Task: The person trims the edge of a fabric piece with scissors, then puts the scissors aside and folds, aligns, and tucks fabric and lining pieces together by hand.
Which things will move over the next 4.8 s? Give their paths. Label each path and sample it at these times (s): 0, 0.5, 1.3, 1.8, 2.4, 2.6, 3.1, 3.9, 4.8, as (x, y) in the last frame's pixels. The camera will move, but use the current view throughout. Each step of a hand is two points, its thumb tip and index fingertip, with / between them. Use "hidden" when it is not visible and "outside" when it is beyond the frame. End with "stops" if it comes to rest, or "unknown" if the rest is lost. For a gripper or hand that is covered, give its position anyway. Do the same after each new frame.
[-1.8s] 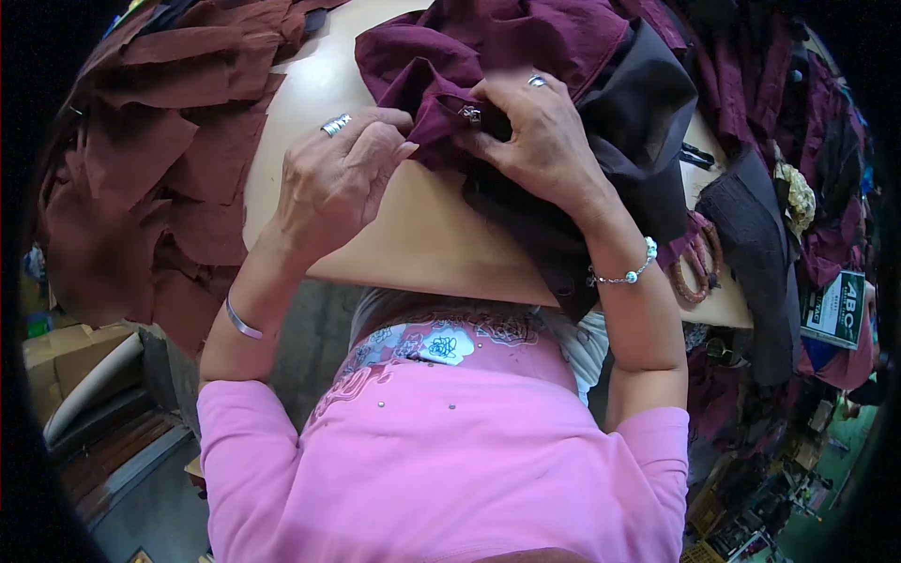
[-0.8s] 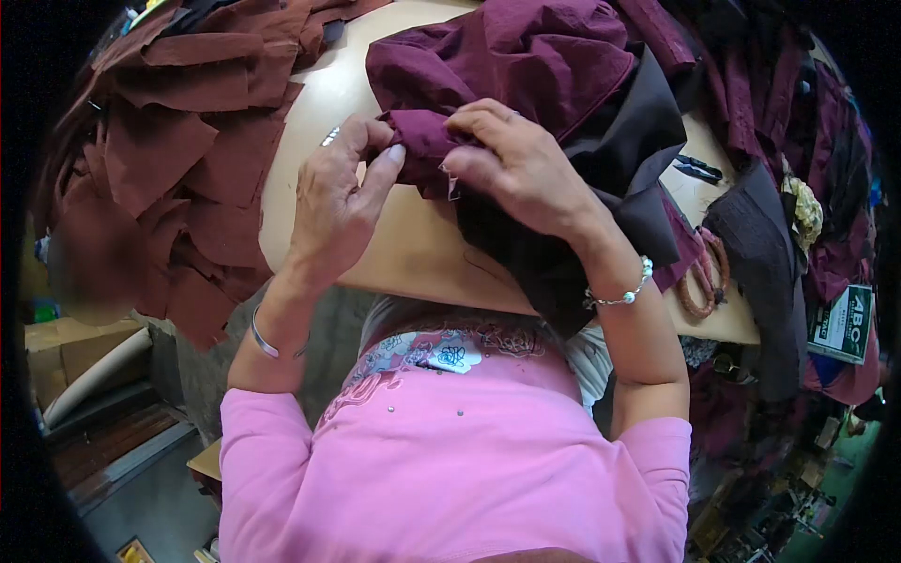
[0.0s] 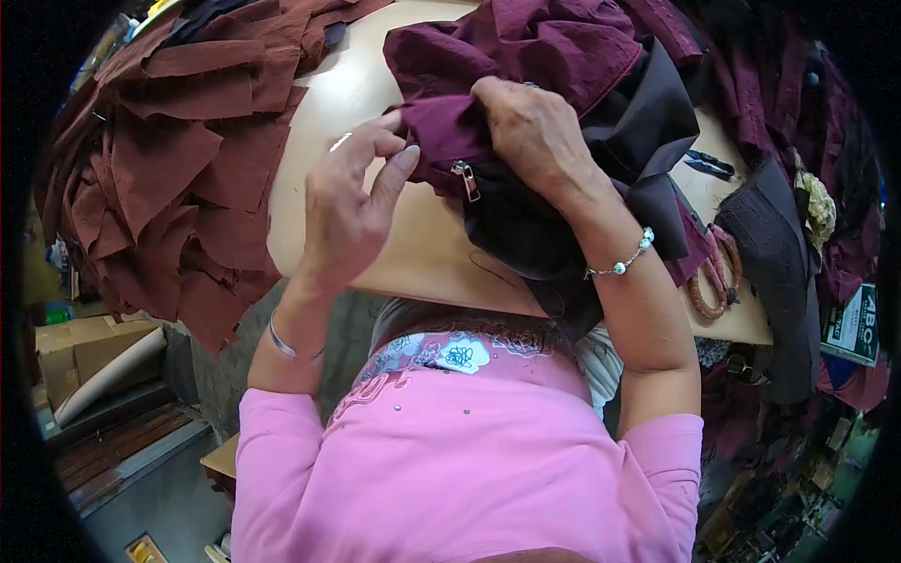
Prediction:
left hand: (416, 154)/(402, 149) (397, 137)/(406, 129) (410, 134)/(423, 132) (456, 144)/(471, 122) (458, 117)/(458, 99) (454, 115)/(450, 102) (466, 121)/(479, 108) (480, 129)/(468, 93) (422, 75)/(439, 82)
right hand: (490, 99)/(480, 90) (501, 100)/(496, 99) (494, 110)/(488, 101) (508, 108)/(498, 98) (524, 87)/(520, 75) (520, 92)/(519, 77) (505, 102)/(500, 79) (510, 91)/(512, 86) (471, 166)/(464, 160)

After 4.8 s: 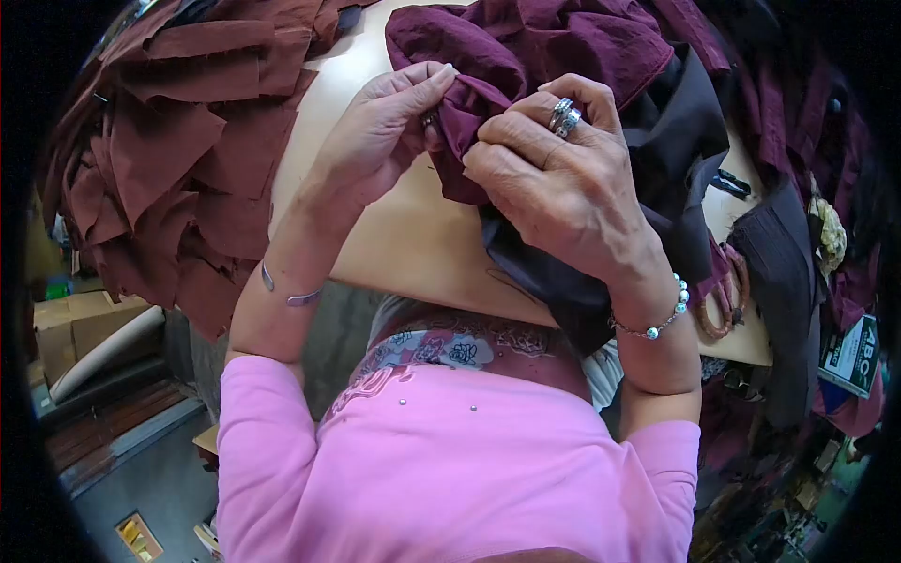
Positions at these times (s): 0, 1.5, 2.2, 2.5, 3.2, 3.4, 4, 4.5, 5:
maroon zippered fabric piece with black lining: (580, 129) (607, 108) (586, 133) (583, 137) (575, 136) (578, 138) (514, 122) (502, 108) (473, 95)
left hand: (442, 68)/(460, 78) (410, 103)/(408, 85) (440, 135)/(446, 107) (385, 118)/(400, 97) (404, 134)/(409, 118) (402, 126)/(411, 96) (319, 142)/(368, 102) (331, 58)/(354, 27) (460, 65)/(462, 53)
right hand: (490, 172)/(484, 167) (464, 196)/(457, 182) (495, 143)/(483, 109) (530, 108)/(505, 88) (435, 193)/(428, 169) (422, 225)/(413, 210) (498, 147)/(495, 98) (548, 94)/(526, 58) (617, 75)/(608, 62)

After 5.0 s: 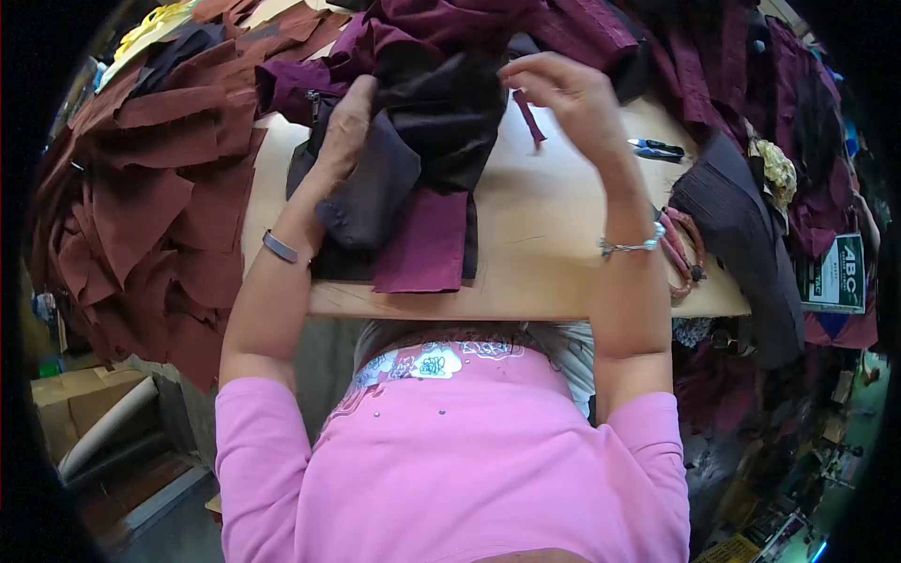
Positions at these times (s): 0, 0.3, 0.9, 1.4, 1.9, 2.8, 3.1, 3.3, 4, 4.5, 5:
maroon zippered fabric piece with black lining: (401, 127) (385, 125) (370, 125) (352, 100) (421, 122) (409, 119) (414, 76) (394, 88) (410, 65) (415, 95) (414, 98)
left hand: (385, 102)/(386, 91) (359, 95)/(361, 84) (333, 109)/(341, 97) (331, 103)/(343, 99) (387, 129)/(402, 97) (342, 177)/(357, 157) (332, 76)/(337, 40) (410, 110)/(387, 101) (409, 102)/(413, 74) (417, 117)/(416, 77) (380, 123)/(405, 101)
right hand: (516, 79)/(507, 70) (469, 152)/(467, 140) (441, 234)/(421, 221) (434, 198)/(366, 179) (484, 117)/(482, 89) (504, 87)/(512, 47) (519, 60)/(543, 42) (506, 86)/(525, 70) (504, 71)/(547, 42) (459, 145)/(470, 117) (433, 88)/(433, 48)

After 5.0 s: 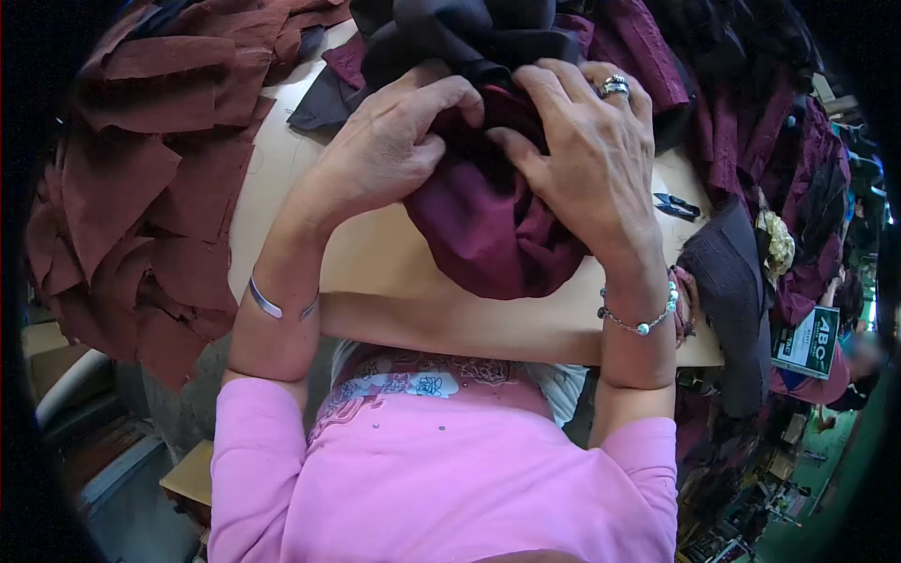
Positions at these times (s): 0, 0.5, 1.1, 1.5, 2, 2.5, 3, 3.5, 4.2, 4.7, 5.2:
maroon zippered fabric piece with black lining: (486, 120) (498, 135) (498, 154) (507, 152) (500, 152) (517, 153) (513, 151) (495, 145) (498, 147) (500, 153) (515, 157)
left hand: (432, 134)/(470, 118) (472, 172)/(488, 150) (457, 136)/(465, 123) (480, 95)/(478, 102) (492, 173)/(516, 170) (484, 159)/(510, 152) (479, 159)/(504, 152) (443, 137)/(449, 114) (471, 146)/(481, 129) (444, 150)/(467, 123) (503, 136)/(506, 127)
right hand: (513, 116)/(530, 70) (519, 112)/(521, 87) (496, 116)/(494, 88) (513, 96)/(507, 79) (501, 124)/(494, 94) (531, 118)/(508, 96) (526, 148)/(502, 125) (523, 128)/(514, 121) (507, 115)/(506, 101) (499, 120)/(499, 112) (518, 97)/(517, 81)

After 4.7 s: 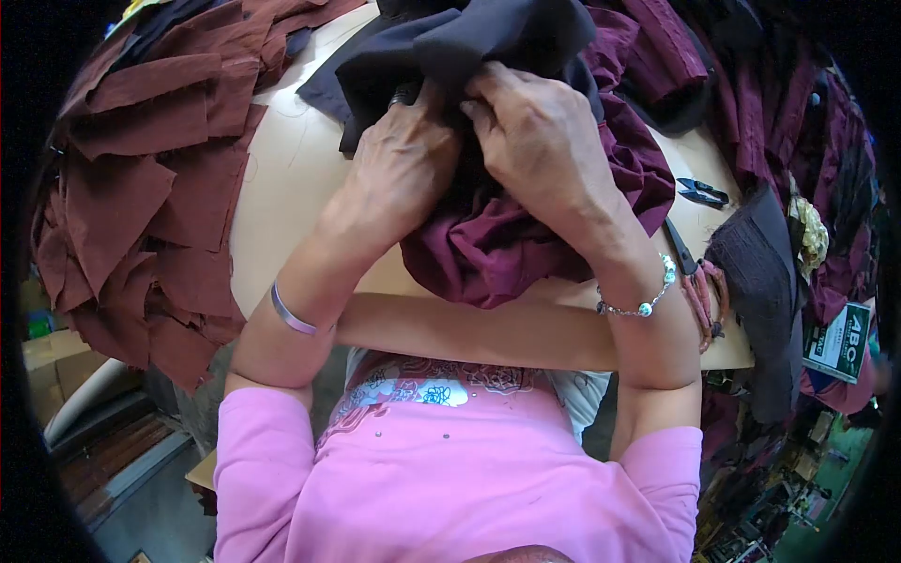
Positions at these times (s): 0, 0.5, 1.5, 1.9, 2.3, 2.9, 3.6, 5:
left hand: (432, 142)/(456, 111) (485, 120)/(487, 111) (439, 138)/(452, 119) (429, 124)/(460, 110) (444, 127)/(453, 117) (446, 126)/(461, 108) (455, 105)/(453, 73) (450, 97)/(444, 87)
right hand: (484, 104)/(484, 95) (503, 76)/(503, 59) (483, 91)/(484, 81) (480, 76)/(490, 65) (473, 80)/(482, 67) (486, 78)/(491, 62) (524, 38)/(502, 29) (502, 74)/(490, 60)

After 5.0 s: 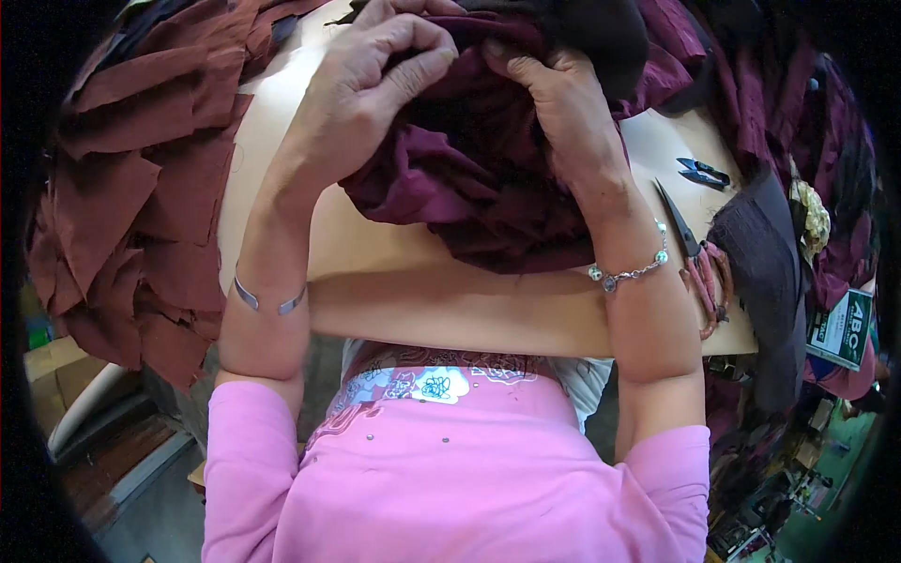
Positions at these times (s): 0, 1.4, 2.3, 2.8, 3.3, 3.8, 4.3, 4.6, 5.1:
maroon zippered fabric piece with black lining: (493, 113) (472, 117) (481, 112) (479, 104) (470, 84) (473, 86) (483, 82) (499, 83) (508, 84)
left hand: (439, 69)/(431, 59) (393, 86)/(403, 71) (411, 87)/(411, 35) (427, 73)/(426, 36) (381, 55)/(385, 37) (391, 66)/(397, 42) (418, 68)/(415, 51) (430, 71)/(431, 56) (447, 71)/(438, 57)
right hand: (494, 47)/(480, 35) (468, 100)/(453, 81) (450, 101)/(461, 90) (492, 63)/(490, 53) (457, 97)/(456, 91) (443, 101)/(446, 85) (445, 104)/(437, 98) (476, 111)/(451, 65) (486, 94)/(467, 72)

